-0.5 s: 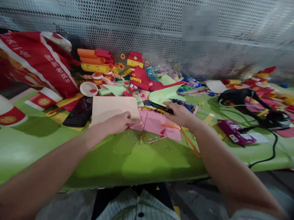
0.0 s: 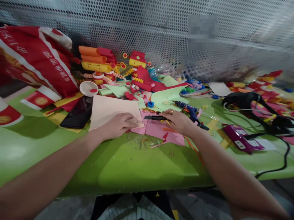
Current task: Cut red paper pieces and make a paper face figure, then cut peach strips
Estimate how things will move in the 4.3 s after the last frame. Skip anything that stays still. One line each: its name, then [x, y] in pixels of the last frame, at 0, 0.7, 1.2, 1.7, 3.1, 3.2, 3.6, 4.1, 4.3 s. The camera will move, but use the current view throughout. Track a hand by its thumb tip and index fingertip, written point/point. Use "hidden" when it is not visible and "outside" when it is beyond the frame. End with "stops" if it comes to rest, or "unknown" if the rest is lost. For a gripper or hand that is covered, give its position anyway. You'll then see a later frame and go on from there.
black utility knife: [157, 118] [153, 125] [153, 126] [151, 128] [153, 126] stops
right hand: [165, 122]/[157, 116] [162, 126]/[151, 123] [161, 128]/[151, 125] [161, 129]/[151, 125] [162, 128]/[151, 125] [161, 128]/[151, 124] stops

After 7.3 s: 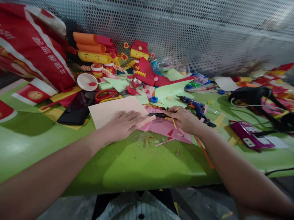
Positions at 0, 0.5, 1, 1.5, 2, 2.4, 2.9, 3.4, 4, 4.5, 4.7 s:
black utility knife: [160, 115] [157, 121] [156, 122] [156, 122] [156, 123] [155, 121] [154, 121] [153, 123] [152, 124] stops
right hand: [170, 116]/[160, 113] [166, 122]/[154, 119] [165, 123]/[153, 120] [162, 124]/[153, 120] [161, 125]/[153, 123] [160, 123]/[151, 119] [158, 122]/[151, 120] [160, 123]/[151, 121] [159, 124]/[150, 123] [154, 128]/[150, 124] [154, 129]/[151, 125]

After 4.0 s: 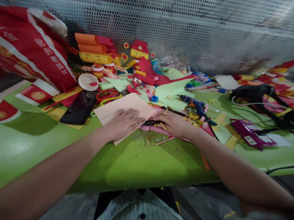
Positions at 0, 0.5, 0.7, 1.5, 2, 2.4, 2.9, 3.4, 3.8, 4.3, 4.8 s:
peach paper sheet: [124, 114] [125, 114] [126, 114] [128, 112] [129, 112] [130, 111] [132, 109] stops
left hand: [141, 124]/[144, 120] [142, 123]/[144, 119] [144, 123]/[146, 119] [133, 130]/[140, 125] [135, 130]/[141, 123] [135, 130]/[142, 123] [138, 128]/[144, 121] [134, 135]/[140, 125] [134, 135]/[140, 125] [134, 134]/[139, 125] [135, 133]/[140, 124]
right hand: [160, 123]/[151, 122] [154, 126]/[150, 122] [155, 127]/[152, 123] [161, 123]/[152, 120] [157, 126]/[152, 124] [156, 127]/[151, 125] [161, 122]/[152, 120] [158, 124]/[150, 122] [156, 126]/[150, 125] [155, 128]/[149, 126] [155, 129]/[149, 126]

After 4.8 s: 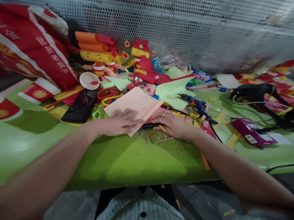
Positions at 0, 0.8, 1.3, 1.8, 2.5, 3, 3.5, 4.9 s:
black utility knife: [151, 126] [149, 127] [149, 128] [147, 129] [147, 128] [147, 129] [152, 129] [162, 106]
peach paper strip: hidden hidden hidden hidden hidden hidden [148, 116] [116, 89]
left hand: [136, 131]/[141, 122] [133, 132]/[141, 124] [133, 132]/[141, 124] [132, 132]/[141, 124] [134, 131]/[141, 124] [134, 131]/[142, 123] [139, 128]/[142, 123] [112, 101]/[112, 96]
right hand: [156, 127]/[150, 125] [155, 128]/[148, 126] [154, 129]/[148, 127] [154, 130]/[149, 129] [154, 129]/[148, 128] [153, 130]/[146, 128] [160, 130]/[153, 128] [167, 111]/[163, 112]

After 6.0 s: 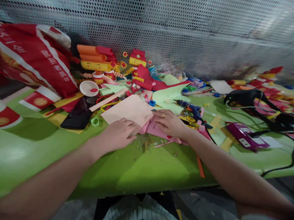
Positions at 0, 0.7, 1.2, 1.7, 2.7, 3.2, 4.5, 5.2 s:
peach paper sheet: [129, 113] [130, 113] [130, 108] [133, 115] [133, 117] stops
left hand: [135, 136]/[138, 130] [129, 123]/[135, 121] [120, 113]/[127, 108] [132, 129]/[135, 129] [131, 126]/[126, 132] [129, 127]/[125, 133] [129, 128]/[124, 133] [129, 129]/[128, 127]
right hand: [158, 124]/[152, 123] [156, 125]/[151, 126] [159, 123]/[154, 123] [161, 117]/[162, 121] [155, 123]/[152, 127] [154, 123]/[155, 127] [153, 123]/[157, 126] [157, 123]/[155, 123]

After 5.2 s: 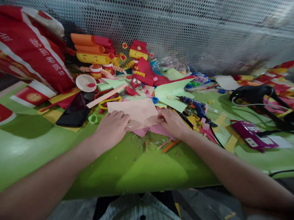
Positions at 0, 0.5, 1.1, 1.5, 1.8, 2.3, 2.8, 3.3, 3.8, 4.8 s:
left hand: [128, 127]/[127, 125] [127, 133]/[137, 129] [133, 130]/[139, 127] [135, 130]/[138, 126] [130, 129]/[134, 128] [129, 122]/[128, 126] [130, 123]/[131, 124] [130, 128]/[133, 128] [131, 135]/[142, 132] unknown
right hand: [158, 120]/[156, 120] [158, 124]/[155, 125] [159, 122]/[155, 122] [160, 122]/[156, 124] [160, 121]/[155, 123] [158, 117]/[154, 119] [159, 117]/[153, 120] [157, 124]/[156, 125] [153, 135]/[145, 131] [159, 130]/[158, 130]

